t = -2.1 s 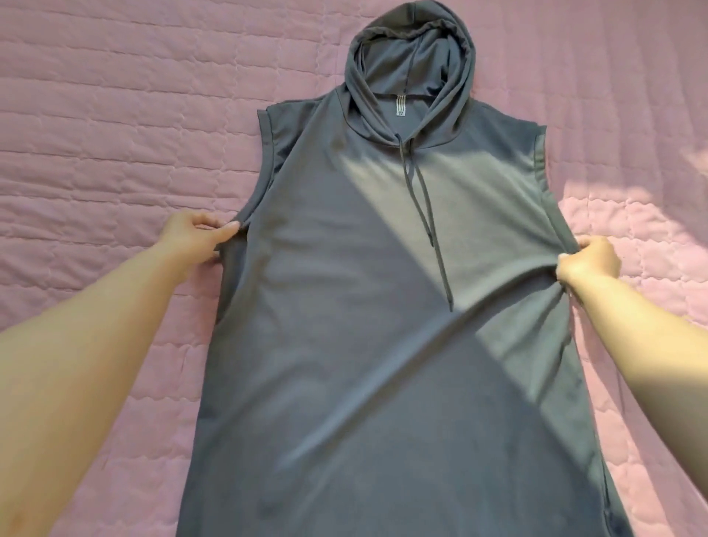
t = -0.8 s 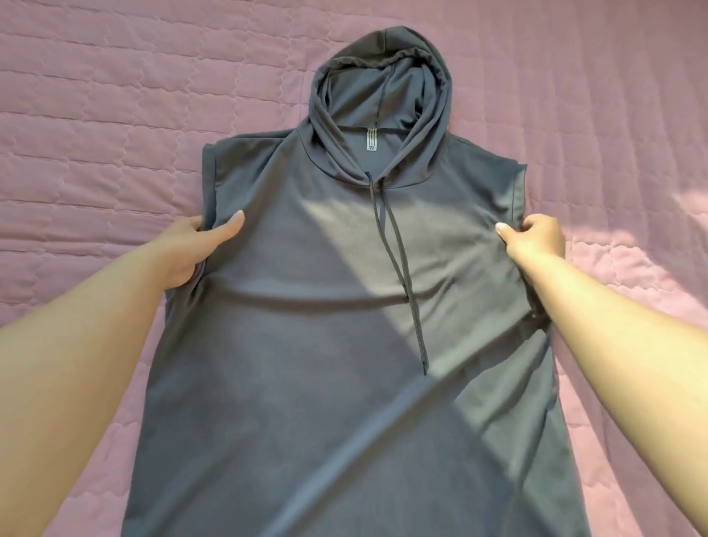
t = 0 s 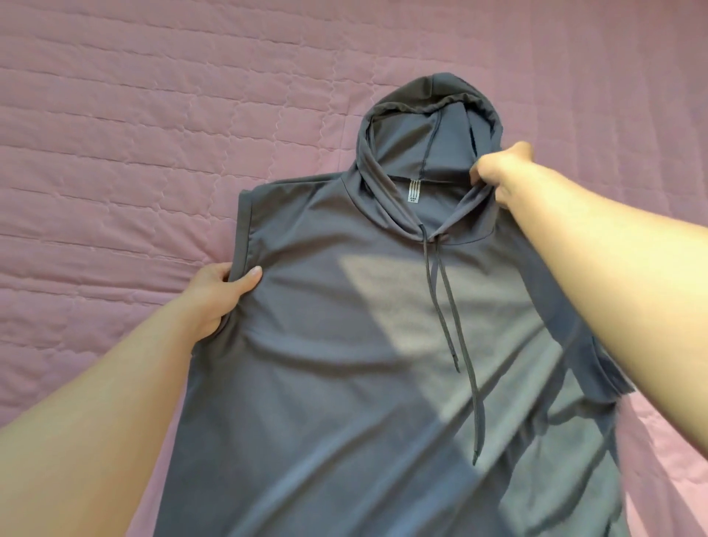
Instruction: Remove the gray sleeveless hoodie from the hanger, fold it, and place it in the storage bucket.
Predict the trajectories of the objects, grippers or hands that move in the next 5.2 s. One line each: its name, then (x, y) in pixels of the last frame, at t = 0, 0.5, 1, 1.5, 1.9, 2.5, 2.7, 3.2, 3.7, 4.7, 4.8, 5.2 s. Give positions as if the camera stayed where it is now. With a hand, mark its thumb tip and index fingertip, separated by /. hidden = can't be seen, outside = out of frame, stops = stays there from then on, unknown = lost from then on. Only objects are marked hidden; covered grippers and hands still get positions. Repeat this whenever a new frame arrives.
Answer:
gray sleeveless hoodie: (398, 382) (403, 400) (408, 422) (412, 445) (409, 449) (413, 451) (411, 455) (409, 454) (379, 519) outside outside outside
left hand: (260, 271)/(265, 272) (263, 266)/(263, 269) (256, 267)/(241, 265) (399, 251)/(396, 256) (327, 292)/(342, 303) (343, 311)/(346, 319) (429, 334)/(408, 356) (390, 402)/(403, 342) (219, 472)/(172, 428) outside outside outside
right hand: (473, 168)/(486, 150) (502, 246)/(504, 196) (480, 292)/(471, 294) (478, 297)/(478, 291) (509, 320)/(514, 311) (505, 343)/(507, 339) (494, 341)/(500, 348) (490, 375)/(496, 341) (324, 400)/(311, 368) (330, 344)/(331, 271) (391, 358)/(398, 284) (434, 381)/(423, 327)

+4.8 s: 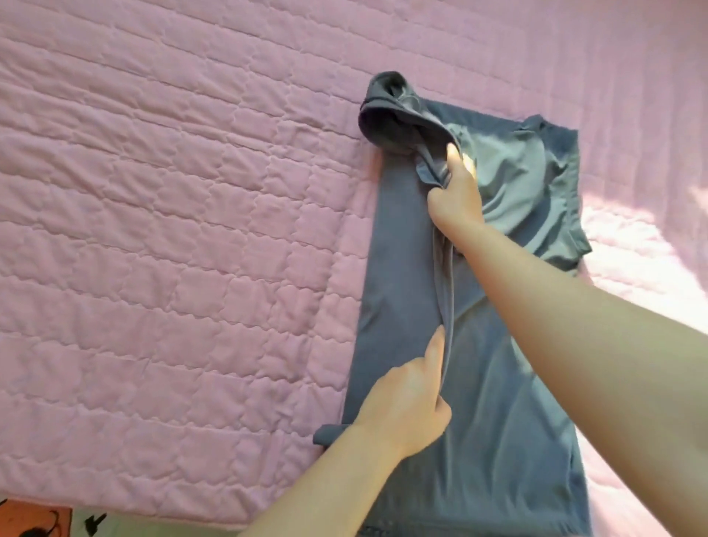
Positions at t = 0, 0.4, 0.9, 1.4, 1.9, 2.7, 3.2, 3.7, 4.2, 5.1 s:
gray sleeveless hoodie: (465, 327) (474, 321) (477, 312) (475, 299) (475, 297) (486, 292) (497, 299) (500, 303) (515, 312) (463, 279)
left hand: (436, 391)/(440, 321) (452, 404)/(450, 344) (422, 335)/(436, 308) (416, 326)/(427, 260) (415, 332)/(426, 261) (418, 498)/(408, 468) (426, 523)/(432, 514) outside (541, 400)/(523, 402) (467, 339)/(457, 323)
right hand: (442, 194)/(453, 144) (463, 226)/(459, 190) (416, 193)/(396, 175) (487, 155)/(516, 129) (467, 178)/(467, 149) (434, 422)/(455, 401) (430, 531)/(459, 529) (549, 487)/(581, 474) (562, 511)/(581, 443) (498, 365)/(494, 355)

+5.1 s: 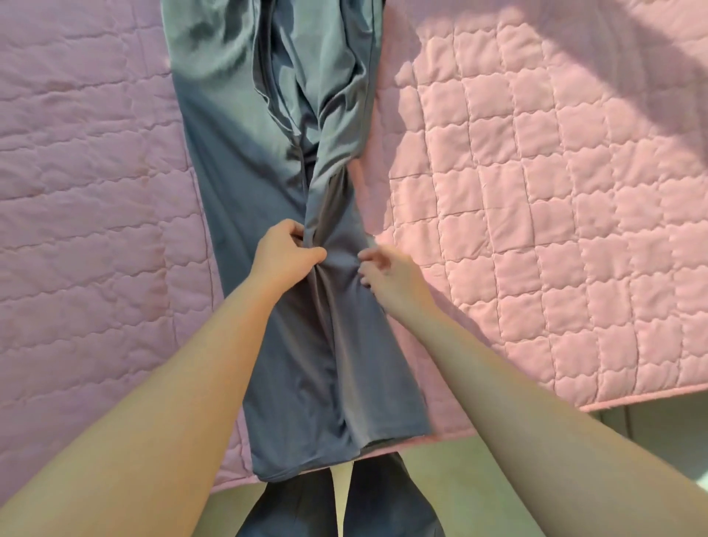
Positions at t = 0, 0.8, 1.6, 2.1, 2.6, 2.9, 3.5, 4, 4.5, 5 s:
gray sleeveless hoodie: (288, 194) (291, 213) (285, 213) (285, 209) (280, 191) (282, 194) (290, 210) (285, 211) (281, 212) (276, 205)
left hand: (323, 255)/(313, 241) (330, 272)/(333, 254) (336, 311)/(329, 308) (333, 347)/(338, 340) (342, 393)/(341, 374) (340, 412)/(344, 405) (335, 435)/(338, 432) (336, 444)/(323, 440) (242, 412)/(292, 368) (245, 400)/(288, 359)
right hand: (362, 268)/(353, 260) (315, 3)/outside (279, 92)/(280, 17) (279, 103)/(273, 54) (333, 311)/(326, 273) (355, 439)/(367, 381) (398, 434)/(398, 433) (448, 437)/(433, 431) (412, 372)/(366, 356) (387, 348)/(367, 341)

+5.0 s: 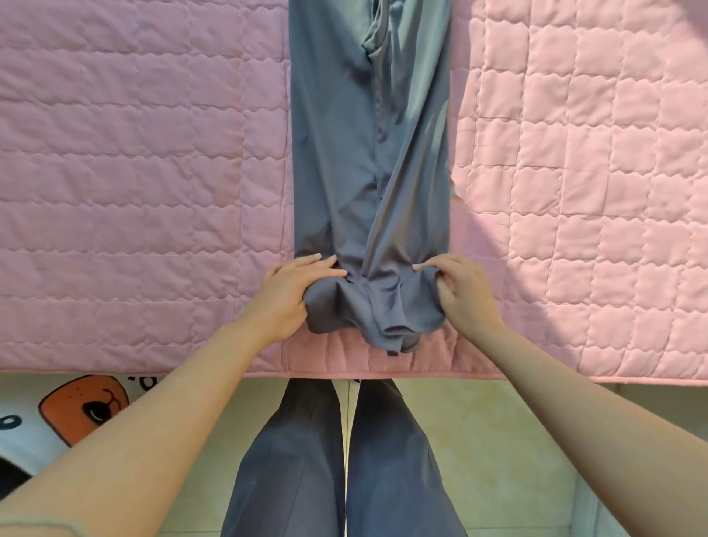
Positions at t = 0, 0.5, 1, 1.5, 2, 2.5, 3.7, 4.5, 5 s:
gray sleeveless hoodie: (371, 111) (373, 95) (372, 83) (370, 89) (370, 93) (369, 110) (363, 124) (367, 127) (372, 123)
left hand: (298, 297)/(344, 269) (318, 171)/(319, 180) (301, 110)/(307, 103) (274, 154)/(325, 116) (270, 164)/(337, 130) (266, 187)/(337, 158) (299, 48)/(276, 41) (347, 152)/(338, 113) (324, 96)/(309, 109)
right hand: (442, 277)/(420, 270) (432, 159)/(433, 191) (446, 124)/(435, 126) (450, 155)/(419, 110) (453, 175)/(401, 142) (454, 201)/(399, 184) (412, 48)/(439, 41) (370, 127)/(378, 83) (401, 94)/(410, 105)

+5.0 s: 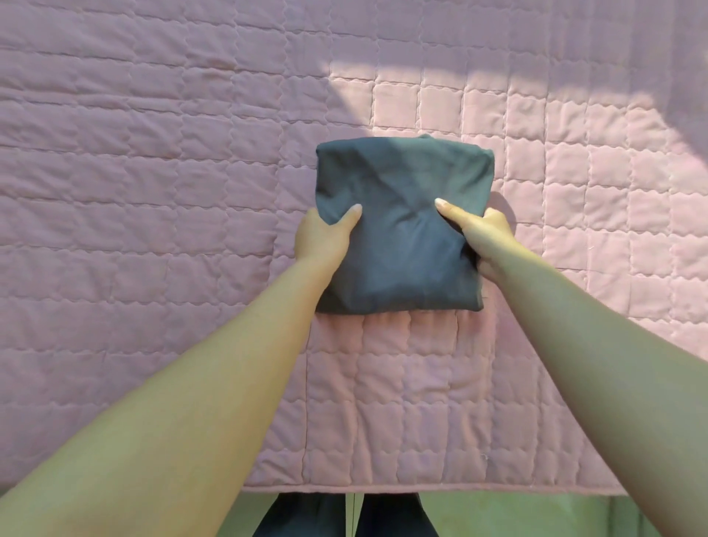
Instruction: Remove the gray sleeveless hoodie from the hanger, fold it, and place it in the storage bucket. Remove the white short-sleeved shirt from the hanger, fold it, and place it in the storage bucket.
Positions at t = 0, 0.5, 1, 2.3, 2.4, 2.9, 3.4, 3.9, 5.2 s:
gray sleeveless hoodie: (402, 225) (330, 310) (121, 505) outside outside (58, 515) outside outside hidden
left hand: (359, 205)/(340, 210) (245, 295)/(263, 294) outside/(36, 536) outside outside outside outside unknown
right hand: (433, 205)/(439, 211) (363, 263)/(366, 263) (115, 442)/(136, 438) outside/(13, 481) outside (83, 484)/(21, 489) outside unknown

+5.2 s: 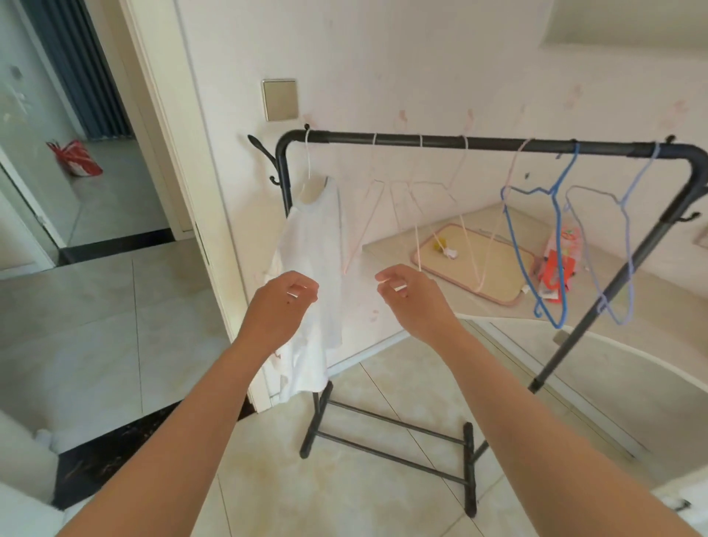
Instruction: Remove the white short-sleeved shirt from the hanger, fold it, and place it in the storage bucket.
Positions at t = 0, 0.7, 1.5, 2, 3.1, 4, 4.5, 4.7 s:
white short-sleeved shirt: (312, 288) (312, 288) (373, 309) (390, 343) (391, 371) (323, 348) (287, 333) (285, 328)
white wire hanger: (310, 179) (310, 179) (334, 169) (345, 179) (396, 248) (337, 208) (329, 216) (334, 183)
left hand: (310, 291)/(320, 290) (287, 230)/(282, 220) (303, 220)/(312, 215) (318, 196)/(316, 178) (320, 220)/(320, 229) (277, 211)/(277, 220) (255, 212)/(255, 219) (246, 202)/(247, 210)
right hand: (384, 284)/(376, 278) (307, 202)/(314, 196) (342, 177)/(336, 175) (348, 170)/(350, 188) (400, 250)/(401, 256) (351, 203)/(340, 219) (333, 215)/(321, 218) (339, 180)/(335, 178)

